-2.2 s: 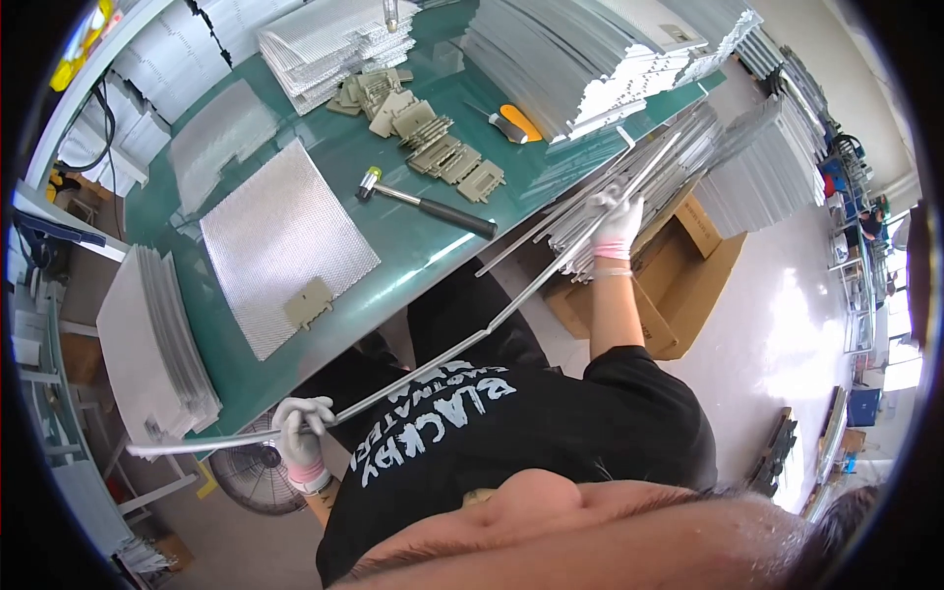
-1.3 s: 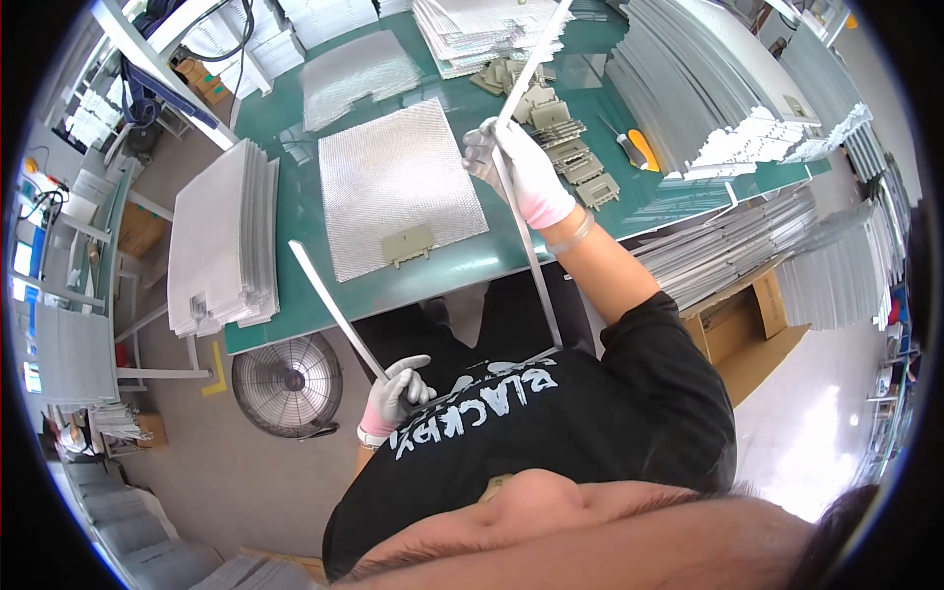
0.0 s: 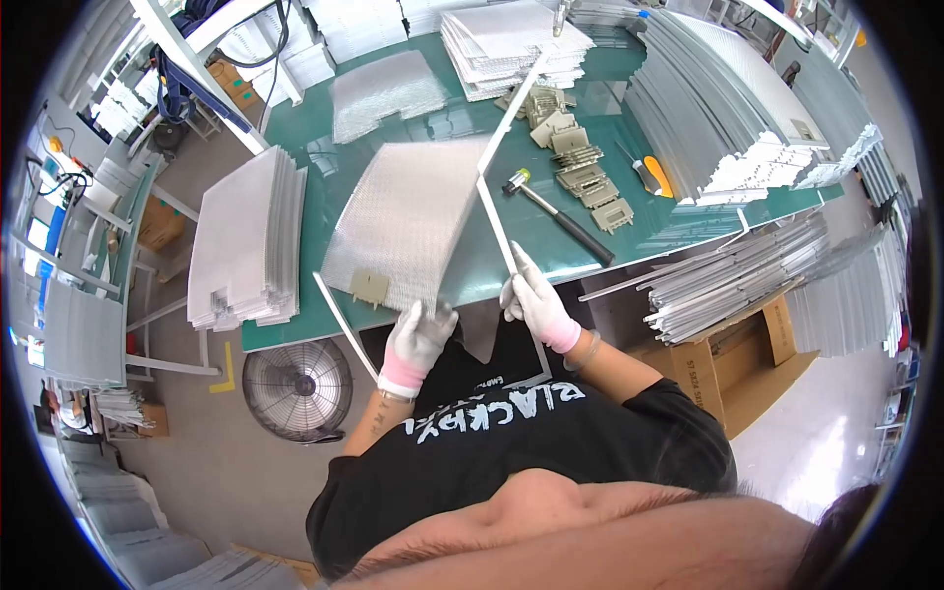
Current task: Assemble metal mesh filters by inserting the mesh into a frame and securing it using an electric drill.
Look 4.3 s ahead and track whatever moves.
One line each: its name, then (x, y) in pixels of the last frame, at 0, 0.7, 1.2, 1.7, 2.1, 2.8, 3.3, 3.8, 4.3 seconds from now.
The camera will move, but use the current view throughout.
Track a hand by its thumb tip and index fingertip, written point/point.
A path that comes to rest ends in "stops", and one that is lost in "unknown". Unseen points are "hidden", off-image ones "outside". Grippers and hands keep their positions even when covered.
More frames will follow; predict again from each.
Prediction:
aluminium frame strip: (519, 288) (526, 290) (542, 286) (540, 280) (571, 279) (528, 194) (522, 190) (539, 180) (424, 189)
metal mesh sheet with latch: (406, 221) (399, 179) (413, 186) (409, 184) (448, 142) (370, 44) (384, 56) (412, 129) (423, 173)
left hand: (412, 305)/(424, 296) (461, 200)/(470, 194) (494, 233)/(498, 217) (351, 264)/(337, 241) (371, 255)/(347, 220) (255, 191)/(246, 167) (303, 186)/(284, 165) (363, 249)/(353, 227) (332, 211)/(317, 189)
right hand: (513, 279)/(510, 247) (517, 276)/(510, 248) (493, 208)/(487, 200) (491, 203)/(488, 200) (551, 204)/(542, 196) (513, 79)/(524, 88) (516, 106)/(526, 105) (516, 196)/(508, 170) (512, 146)/(507, 133)

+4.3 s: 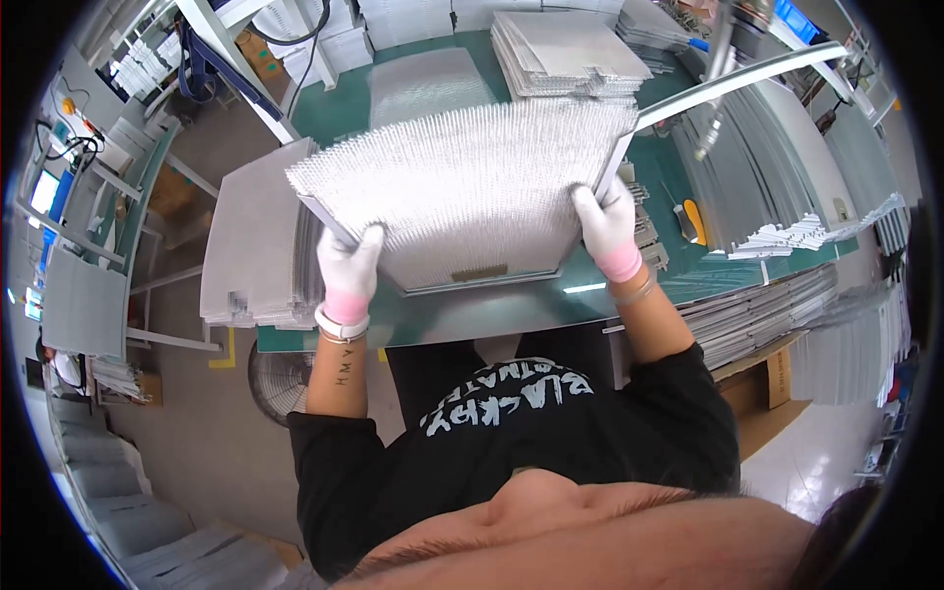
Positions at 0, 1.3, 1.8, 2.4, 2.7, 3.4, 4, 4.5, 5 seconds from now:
aluminium frame strip: (479, 221) (507, 347) (514, 387) (452, 203) (333, 315) (353, 332) (344, 332) (324, 313) (381, 217)
metal mesh sheet with latch: (472, 195) (507, 369) (514, 401) (444, 180) (333, 315) (349, 337) (339, 336) (320, 315) (360, 195)
left hand: (375, 229)/(360, 203) (434, 333)/(453, 310) (442, 353)/(461, 329) (409, 261)/(400, 234) (362, 221)/(387, 201) (369, 217)/(399, 245) (367, 214)/(402, 242) (327, 213)/(357, 215) (339, 224)/(343, 212)
right hand: (574, 188)/(570, 172) (558, 304)/(536, 290) (563, 327)/(542, 309) (539, 285)/(517, 244) (446, 372)/(389, 348) (478, 338)/(454, 318) (469, 341)/(449, 316) (450, 387)/(417, 371) (477, 276)/(459, 238)

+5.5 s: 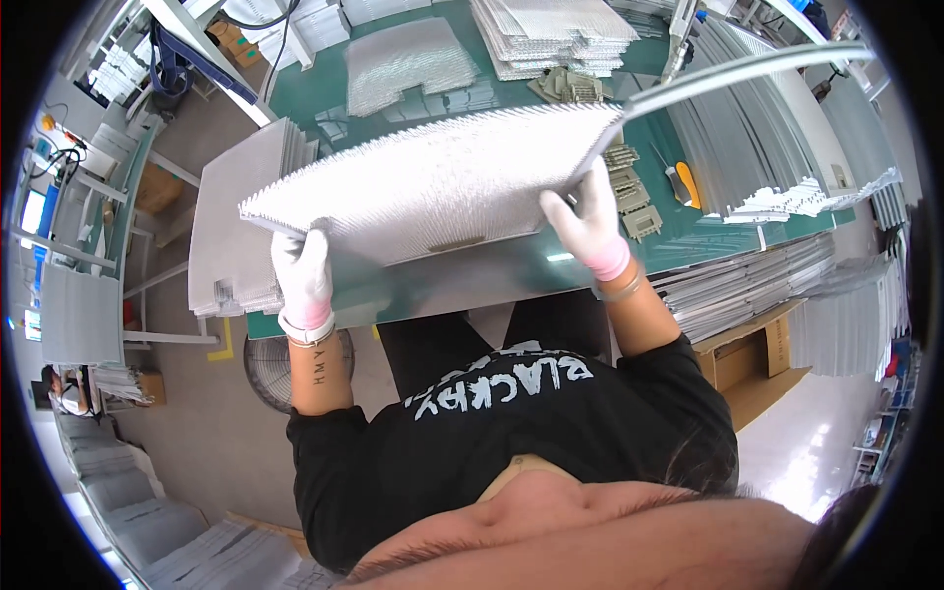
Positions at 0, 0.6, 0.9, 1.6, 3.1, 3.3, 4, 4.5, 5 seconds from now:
aluminium frame strip: (450, 192) (463, 252) (483, 329) (455, 187) (481, 342) (481, 345) (453, 189) (450, 158) (456, 165)
metal mesh sheet with latch: (443, 180) (463, 256) (483, 336) (455, 187) (482, 349) (481, 352) (453, 185) (445, 145) (455, 152)
left hand: (318, 230)/(310, 201) (319, 325)/(357, 307) (416, 310)/(442, 280) (309, 268)/(314, 234) (410, 307)/(423, 279) (393, 299)/(410, 276) (338, 216)/(325, 203) (332, 114)/(322, 131) (333, 159)/(321, 144)
right hand: (552, 196)/(567, 141) (599, 225)/(589, 214) (618, 338)/(616, 324) (558, 160)/(580, 114) (619, 355)/(618, 332) (634, 363)/(617, 322) (575, 160)/(655, 97) (504, 193)/(556, 132) (579, 89)/(604, 63)

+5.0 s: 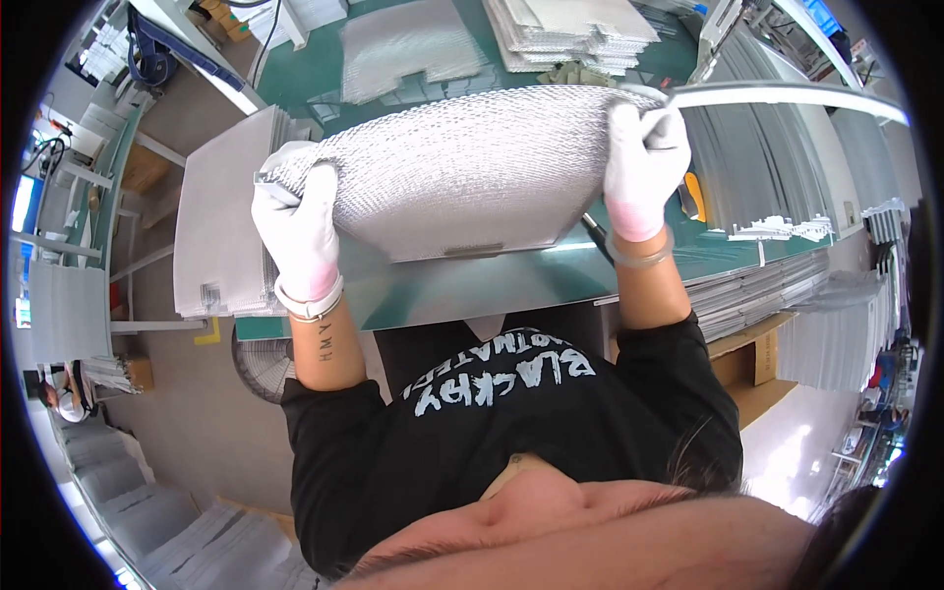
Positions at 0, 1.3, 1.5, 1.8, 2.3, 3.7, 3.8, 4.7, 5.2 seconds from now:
aluminium frame strip: (465, 184) (448, 214) (426, 218) (426, 204) (429, 210) (399, 179) (401, 180) (416, 201) (411, 174)
metal mesh sheet with latch: (465, 170) (447, 230) (427, 232) (427, 213) (431, 218) (373, 181) (374, 182) (406, 204) (399, 175)
black-handled mallet with yellow tip: (597, 236) (597, 236) (597, 236) (597, 236) (597, 236) (799, 145) (796, 152) (595, 230) (595, 230)
orange electric drill with screw feeder: (723, 27) (723, 27) (723, 27) (723, 27) (723, 27) (723, 27) (723, 27) (723, 27) outside
left hand: (326, 170)/(312, 152) (335, 197)/(304, 175) (339, 188)/(253, 164) (337, 153)/(269, 134) (304, 169)/(259, 145) (542, 175)/(524, 154) (543, 175)/(524, 153) (591, 200)/(558, 203) (587, 143)/(565, 152)
right hand: (605, 105)/(635, 79) (532, 178)/(456, 154) (541, 174)/(449, 158) (537, 156)/(448, 126) (531, 158)/(451, 133) (777, 252)/(796, 162) (755, 254)/(777, 168) (687, 115)/(747, 79) unknown

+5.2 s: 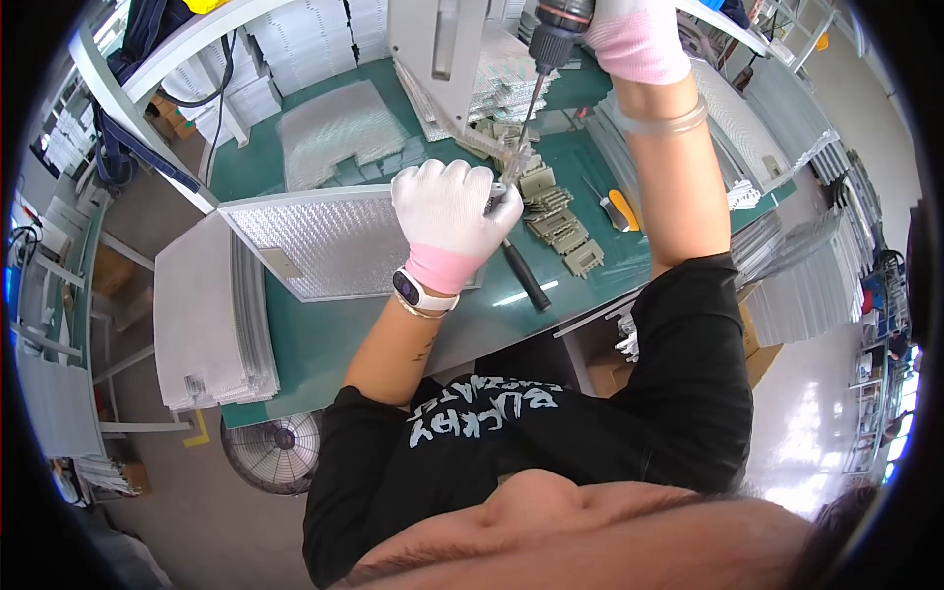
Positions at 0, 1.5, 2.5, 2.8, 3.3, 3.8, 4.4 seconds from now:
aluminium frame strip: (361, 240) (368, 233) (366, 233) (370, 227) (365, 231) (331, 248) (374, 225)
metal mesh sheet with latch: (351, 243) (356, 235) (359, 235) (362, 230) (356, 235) (329, 246) (363, 226)
orange electric drill with screw feeder: (546, 22) (594, 36) (547, 37) (529, 42) (501, 62) (523, 63) (497, 58)
left hand: (510, 188)/(491, 200) (512, 201)/(504, 191) (515, 190)/(498, 187) (519, 195)/(510, 184) (517, 200)/(512, 179) (517, 210)/(511, 200) (514, 204)/(491, 191)

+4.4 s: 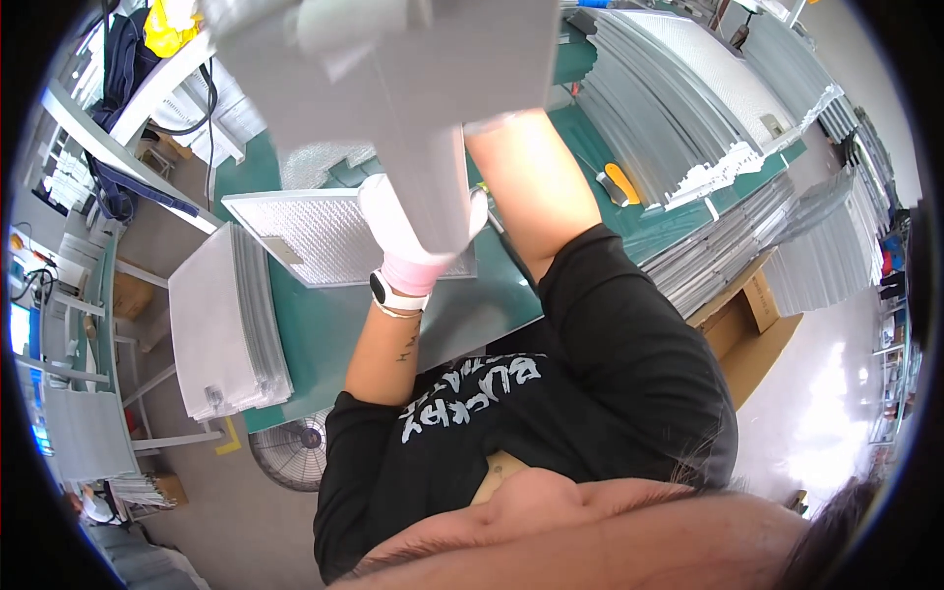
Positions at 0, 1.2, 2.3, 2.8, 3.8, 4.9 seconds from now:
aluminium frame strip: (347, 236) (458, 345) (483, 363) (481, 362) (492, 357) (457, 336)
metal mesh sheet with latch: (336, 239) (465, 343) (505, 366) (502, 363) (512, 361) (458, 338)
orange electric drill with screw feeder: (413, 59) (507, 96) (426, 229) (441, 194) (433, 212) (534, 111)
left hand: (479, 193)/(454, 184) (447, 307)/(432, 294) (489, 352)/(480, 334) (488, 350)/(476, 326) (492, 345)/(483, 318) (416, 262)/(393, 212)
right hand: outside (535, 13)/(507, 34) (416, 240)/(371, 192) (469, 164)/(416, 146) (428, 234)/(371, 186) (557, 45)/(524, 50)

